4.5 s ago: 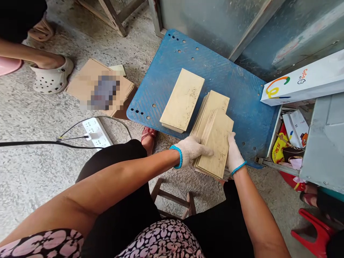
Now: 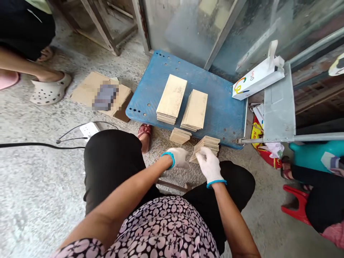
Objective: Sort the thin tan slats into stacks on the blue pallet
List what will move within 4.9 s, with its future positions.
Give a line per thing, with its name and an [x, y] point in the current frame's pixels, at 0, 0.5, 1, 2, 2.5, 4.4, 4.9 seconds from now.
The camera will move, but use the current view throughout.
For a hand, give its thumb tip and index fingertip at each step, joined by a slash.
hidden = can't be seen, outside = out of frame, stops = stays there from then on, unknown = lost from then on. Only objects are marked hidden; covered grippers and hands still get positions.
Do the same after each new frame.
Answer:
bunch of thin tan slats: [197, 153] [182, 138] [180, 133] [179, 136] [180, 132] [173, 131] [173, 131]
left hand: [187, 168]/[187, 163] [177, 144]/[177, 138] [176, 135]/[173, 131] [176, 140]/[173, 133] [178, 139]/[174, 132] [191, 125]/[187, 120] [196, 124]/[195, 123]
right hand: [197, 154]/[199, 150] [189, 144]/[194, 137] [183, 140]/[188, 134] [183, 143]/[186, 140] [184, 140]/[189, 131] unknown

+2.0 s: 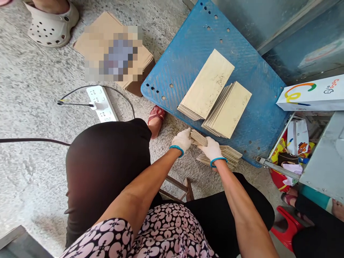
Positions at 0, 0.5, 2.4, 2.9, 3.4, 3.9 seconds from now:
bunch of thin tan slats: [198, 138] [201, 134] [195, 132] [195, 132] [195, 132] hidden
bunch of thin tan slats: [231, 110] [231, 110] [231, 111] [236, 113] [236, 113] [256, 115]
left hand: [193, 140]/[190, 128] [196, 139]/[192, 128] [220, 131]/[215, 122] [226, 133]/[224, 130] [227, 128]/[224, 125] [249, 129]/[245, 125]
right hand: [199, 146]/[204, 141] [203, 143]/[211, 133] unknown

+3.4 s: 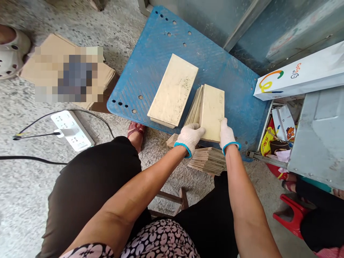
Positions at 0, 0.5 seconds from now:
bunch of thin tan slats: [213, 113] [229, 112]
left hand: [204, 131]/[202, 128] [220, 131]/[219, 126]
right hand: [224, 118]/[215, 125] [241, 129]/[226, 128]

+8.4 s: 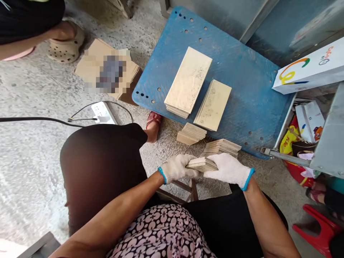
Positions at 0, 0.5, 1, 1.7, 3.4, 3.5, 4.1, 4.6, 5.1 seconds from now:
bunch of thin tan slats: [202, 165] [183, 148] [181, 145] [190, 143] hidden hidden hidden hidden hidden
bunch of thin tan slats: [214, 105] [214, 105] [214, 105] [214, 105] [214, 104] [214, 104] [215, 104] [218, 104] [237, 101]
left hand: [197, 176]/[199, 168] [182, 174]/[180, 168] [181, 151]/[174, 145] [180, 143]/[176, 129] [206, 123]/[204, 114] [204, 122]/[201, 113] [209, 124]/[204, 115] [211, 115]/[208, 114] [223, 122]/[221, 117]
right hand: [203, 174]/[203, 165] [188, 156]/[191, 151] [184, 150]/[188, 147] [194, 152]/[199, 146] [214, 121]/[212, 119] [212, 120]/[210, 118] [217, 119]/[214, 118] [229, 109]/[221, 117] [248, 116]/[234, 118]

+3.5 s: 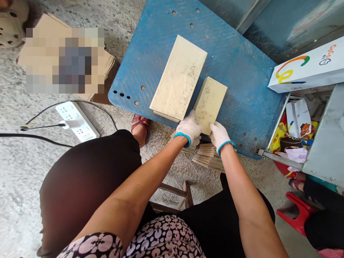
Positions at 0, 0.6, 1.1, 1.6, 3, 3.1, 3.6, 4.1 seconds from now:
bunch of thin tan slats: [210, 105] [211, 106] [215, 106] [237, 105] [198, 220] [195, 219] [175, 174] [176, 161]
left hand: [199, 127]/[195, 116] [205, 129]/[199, 118] [207, 120]/[203, 117] [222, 131]/[219, 124] [185, 236]/[195, 219] [184, 232]/[196, 218] [153, 165]/[155, 158] [160, 162]/[160, 152]
right hand: [208, 123]/[205, 121] [213, 123]/[209, 120] [226, 112]/[216, 119] [250, 124]/[233, 123] [199, 235]/[200, 211] [196, 230]/[199, 212] [179, 182]/[184, 176] [176, 168]/[180, 164]

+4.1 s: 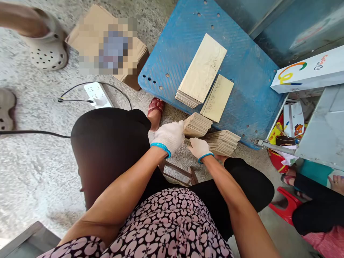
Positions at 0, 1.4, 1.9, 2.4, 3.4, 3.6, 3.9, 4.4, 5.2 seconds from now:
bunch of thin tan slats: [218, 98] [216, 99] [217, 99] [220, 98] [265, 110] [249, 127] [247, 134] [221, 157] [189, 152]
left hand: [182, 133]/[181, 127] [207, 110]/[204, 104] [209, 109]/[206, 104] [218, 102]/[211, 106] [252, 124]/[241, 121] [238, 143]/[227, 140] [223, 154]/[214, 145] [209, 170]/[213, 158] [183, 137]/[185, 133]
right hand: [188, 147]/[191, 145] [219, 117]/[217, 116] unknown

